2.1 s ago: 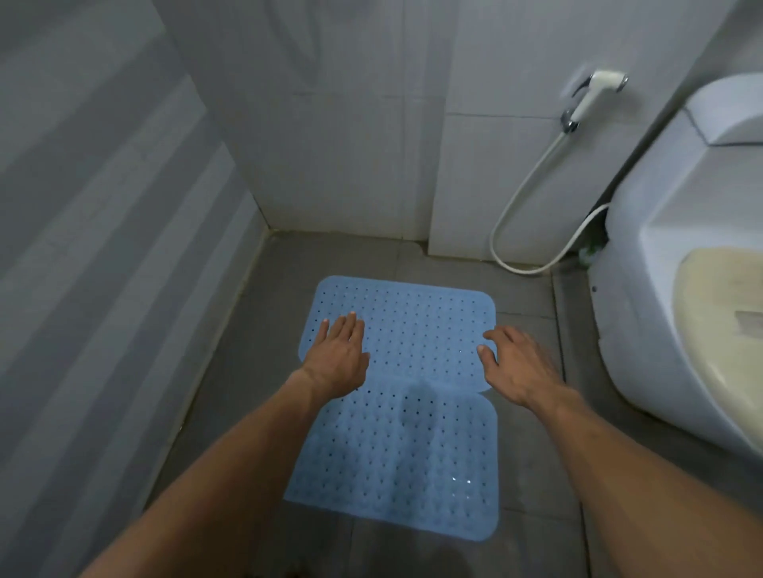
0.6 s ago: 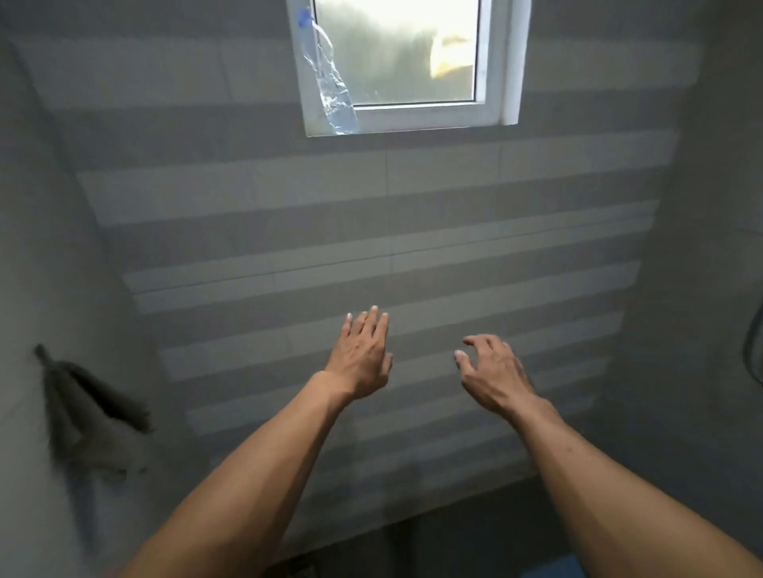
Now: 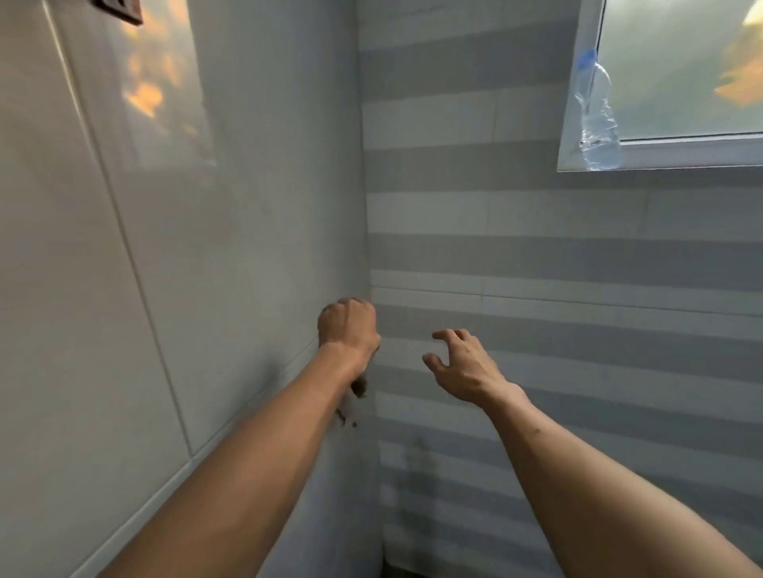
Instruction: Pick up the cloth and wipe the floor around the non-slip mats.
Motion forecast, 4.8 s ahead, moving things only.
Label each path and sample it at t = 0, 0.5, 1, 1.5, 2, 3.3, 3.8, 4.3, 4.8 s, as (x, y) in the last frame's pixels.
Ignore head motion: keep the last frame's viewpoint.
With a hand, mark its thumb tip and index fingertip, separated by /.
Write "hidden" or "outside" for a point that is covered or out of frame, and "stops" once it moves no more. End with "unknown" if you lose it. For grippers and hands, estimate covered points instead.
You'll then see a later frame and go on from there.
frayed gray-brown cloth: (352, 396) (339, 380) (346, 373) (389, 298) (521, 362) outside outside outside outside
left hand: (357, 326)/(354, 313) (334, 339)/(328, 334) (328, 329)/(334, 330) (397, 293)/(381, 278) (505, 349)/(500, 355) outside outside outside outside
right hand: (426, 354)/(437, 333) (355, 358)/(359, 335) (354, 347)/(350, 344) (407, 276)/(405, 275) (560, 343)/(557, 343) outside outside outside outside

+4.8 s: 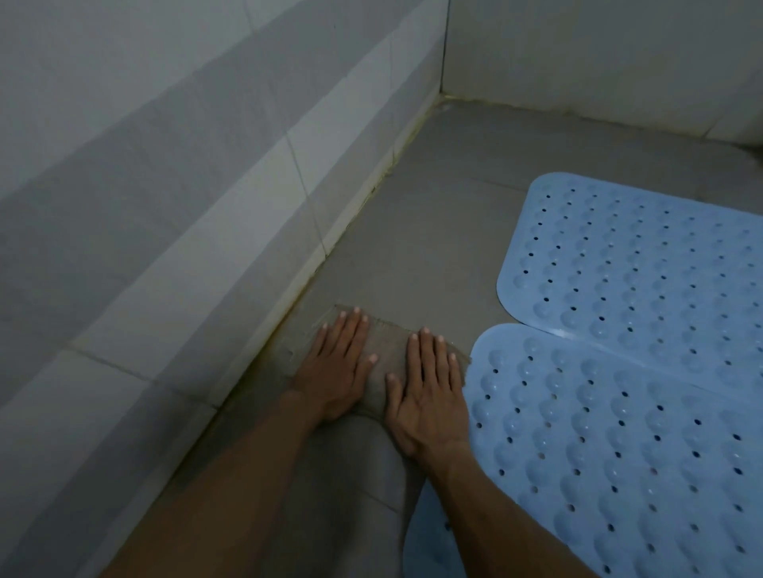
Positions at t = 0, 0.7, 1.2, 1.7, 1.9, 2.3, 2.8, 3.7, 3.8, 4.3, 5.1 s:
frayed gray-brown cloth: (384, 358) (446, 229) (461, 180) (459, 166) (460, 167) (508, 142) (600, 150) outside outside outside outside
left hand: (371, 354)/(362, 313) (438, 226)/(429, 200) (456, 176)/(447, 156) (451, 162)/(443, 145) (452, 161)/(445, 143) (502, 137)/(491, 121) (596, 141)/(575, 128) outside outside outside outside
right hand: (394, 370)/(420, 332) (456, 232)/(476, 210) (471, 181)/(488, 162) (465, 170)/(482, 153) (466, 171)/(483, 155) (520, 140)/(532, 124) (613, 148)/(623, 133) outside outside outside outside

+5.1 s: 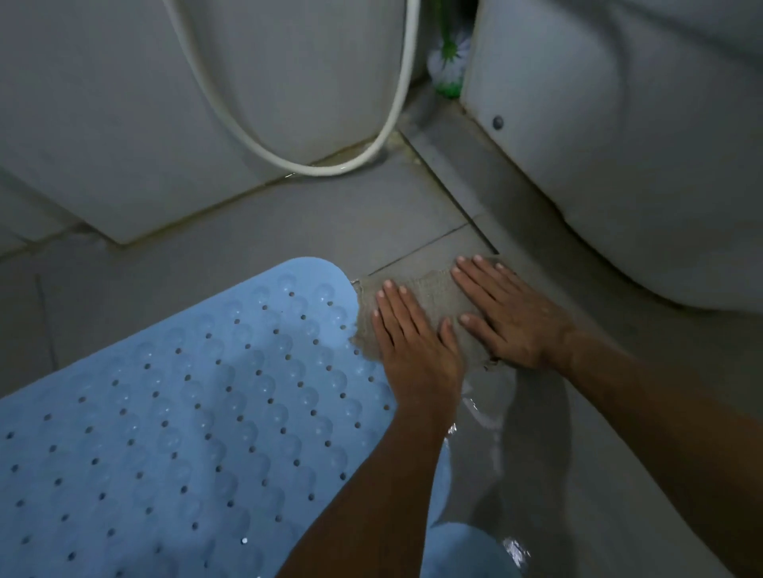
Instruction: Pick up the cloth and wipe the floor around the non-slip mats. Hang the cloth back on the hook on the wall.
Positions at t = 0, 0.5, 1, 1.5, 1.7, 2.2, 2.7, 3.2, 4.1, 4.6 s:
frayed gray-brown cloth: (442, 310) (514, 412) (513, 414) (508, 413) (532, 454) outside outside outside hidden hidden
left hand: (443, 319)/(397, 293) (520, 437)/(466, 398) (515, 435)/(463, 398) (518, 438)/(468, 394) (540, 482)/(489, 434) outside outside outside unknown
right hand: (464, 313)/(460, 265) (538, 422)/(534, 364) (543, 424)/(535, 365) (540, 431)/(533, 372) (565, 477)/(557, 411) outside outside outside unknown

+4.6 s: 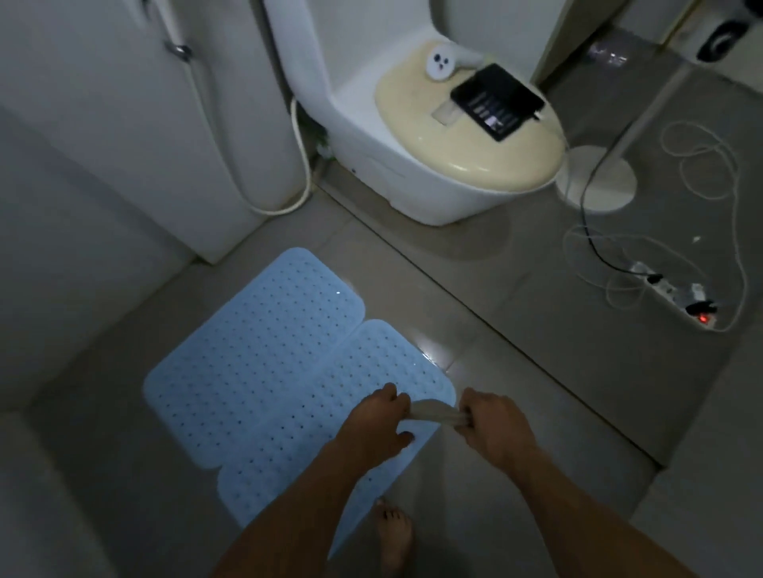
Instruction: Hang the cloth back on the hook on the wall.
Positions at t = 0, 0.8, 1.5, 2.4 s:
frayed gray-brown cloth: (434, 414) (153, 569) hidden hidden
left hand: (413, 424)/(404, 405) outside/(18, 572) unknown
right hand: (457, 418)/(465, 414) (185, 492)/(199, 480) unknown

